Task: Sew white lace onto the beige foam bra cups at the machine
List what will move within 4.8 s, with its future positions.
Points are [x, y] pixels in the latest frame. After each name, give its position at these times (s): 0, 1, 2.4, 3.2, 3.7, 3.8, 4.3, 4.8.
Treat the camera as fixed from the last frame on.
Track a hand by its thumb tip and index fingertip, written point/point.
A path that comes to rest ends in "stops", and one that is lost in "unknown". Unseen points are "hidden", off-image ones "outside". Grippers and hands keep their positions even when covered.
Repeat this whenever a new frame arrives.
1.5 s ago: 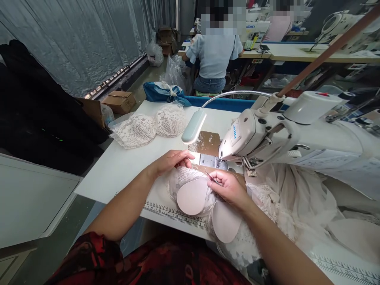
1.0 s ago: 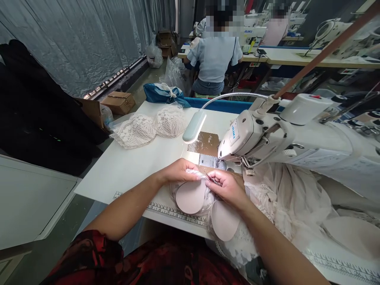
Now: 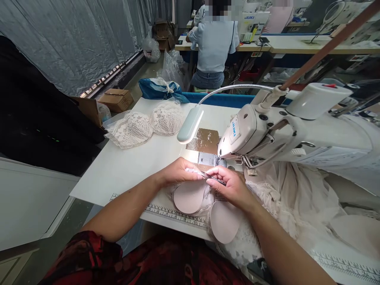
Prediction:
black metal thread snips: [214, 178] [211, 179] hidden [359, 246] outside outside [258, 209] [272, 210]
white lace bra with two joined cups: [206, 206] [206, 207] [143, 125] [147, 125] stops
beige foam cup with white lace: hidden hidden hidden hidden hidden hidden [258, 245] [160, 206]
beige foam cup with white lace: [357, 233] [357, 233] hidden outside outside outside outside [146, 191]
left hand: [205, 179]/[205, 179] [208, 183]/[202, 185] [134, 130]/[134, 119] [290, 240]/[300, 229] outside outside outside/[220, 271] [157, 180]/[160, 170]
right hand: [207, 180]/[205, 177] [204, 179]/[203, 179] [169, 134]/[162, 124] [342, 239]/[339, 225] outside outside [260, 209]/[248, 195] [266, 210]/[258, 195]

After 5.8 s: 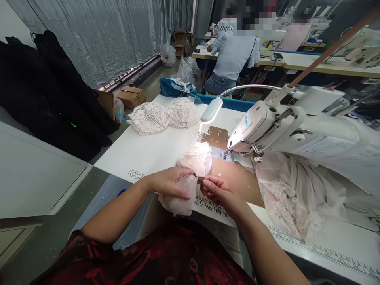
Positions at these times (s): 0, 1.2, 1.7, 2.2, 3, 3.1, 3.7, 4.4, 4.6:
black metal thread snips: [202, 181] [259, 198] stops
beige foam cup with white lace: [197, 160] [197, 169] [226, 214] [222, 218] [213, 223] [204, 222] [215, 211] [213, 207] [218, 190]
beige foam cup with white lace: [180, 194] [145, 145] stops
left hand: [193, 199]/[197, 187] [192, 156]/[191, 154] [199, 190]/[199, 183] [194, 215]/[201, 186] [202, 227]/[210, 178] [209, 208]/[219, 179] [210, 218]/[213, 222] [200, 171]/[201, 183] [195, 179]/[209, 182]
right hand: [204, 180]/[202, 189] [223, 200]/[219, 182] [232, 207]/[220, 194] unknown

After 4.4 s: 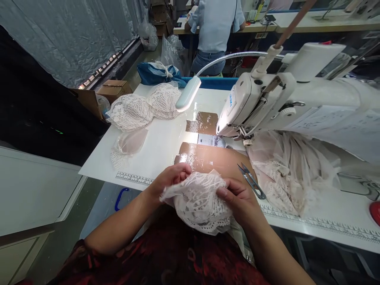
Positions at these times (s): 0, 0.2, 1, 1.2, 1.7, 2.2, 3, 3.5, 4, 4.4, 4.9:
beige foam cup with white lace: [201, 202] [205, 183] [199, 179] [196, 185] [190, 199] [192, 201] [198, 199] [191, 147] [202, 155] [200, 158] [200, 148]
left hand: [184, 165]/[189, 177] [179, 175]/[198, 174] [207, 199]/[208, 183] [191, 218]/[184, 224] [191, 205]/[192, 195] [195, 194]/[193, 195] [210, 187]/[201, 189] [204, 147]/[201, 152] [222, 172]/[208, 177] [215, 154]/[218, 154] [213, 148]/[218, 144]
right hand: [217, 188]/[216, 194] [218, 184]/[215, 188] [212, 183]/[210, 185] unknown

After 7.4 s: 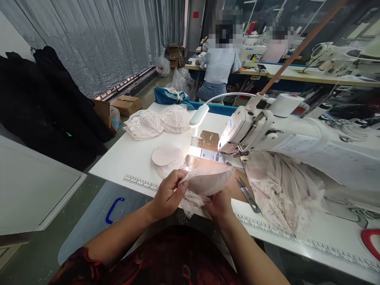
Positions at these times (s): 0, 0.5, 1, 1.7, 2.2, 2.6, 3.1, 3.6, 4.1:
beige foam cup with white lace: [205, 184] [216, 190] [213, 196] [206, 206] [204, 202] [207, 197] [198, 195] [196, 205] [196, 208]
left hand: [186, 182]/[188, 182] [190, 174]/[188, 169] [166, 181]/[165, 159] [191, 201]/[201, 173] [180, 195]/[181, 194] [193, 183]/[194, 183] [175, 169]/[188, 173] [180, 198]/[183, 199] [198, 209]/[194, 206]
right hand: [205, 175]/[201, 176] [221, 184]/[217, 178] unknown

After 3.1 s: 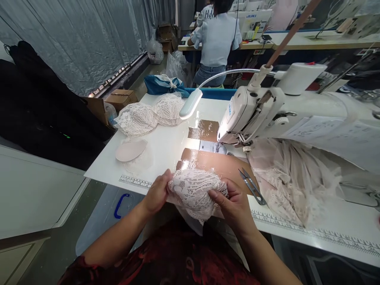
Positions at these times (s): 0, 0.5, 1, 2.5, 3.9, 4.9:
beige foam cup with white lace: [197, 192] [194, 203] [194, 207] [181, 147] [202, 149] [203, 175]
left hand: [169, 167]/[184, 169] [176, 198]/[180, 199] [196, 210]/[192, 205] [191, 141]/[187, 149] [215, 152]/[219, 150] [206, 168]/[217, 165]
right hand: [209, 190]/[209, 191] [201, 205]/[193, 190] [200, 194]/[202, 199] [238, 166]/[234, 164] [228, 162]/[217, 157] [227, 162]/[218, 160]

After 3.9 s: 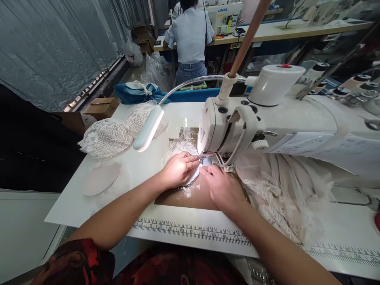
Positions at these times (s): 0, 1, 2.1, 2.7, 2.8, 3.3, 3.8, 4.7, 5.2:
beige foam cup with white lace: [184, 165] [186, 200] [185, 186] [184, 183] [183, 183] [182, 180] [181, 180] [182, 180] [183, 168]
left hand: [198, 168]/[203, 164] [187, 194]/[199, 188] [191, 178]/[200, 167] [191, 182]/[190, 185] [190, 182]/[190, 185] [193, 190]/[200, 188] [191, 192]/[202, 188] [191, 185]/[201, 175] [189, 173]/[200, 165]
right hand: [213, 177]/[202, 170] [211, 180]/[203, 177] [211, 177]/[203, 169] [211, 179]/[202, 175] [210, 181]/[201, 177] [214, 196]/[205, 195] [215, 194]/[206, 195] [213, 190]/[206, 190] [212, 181]/[203, 178]

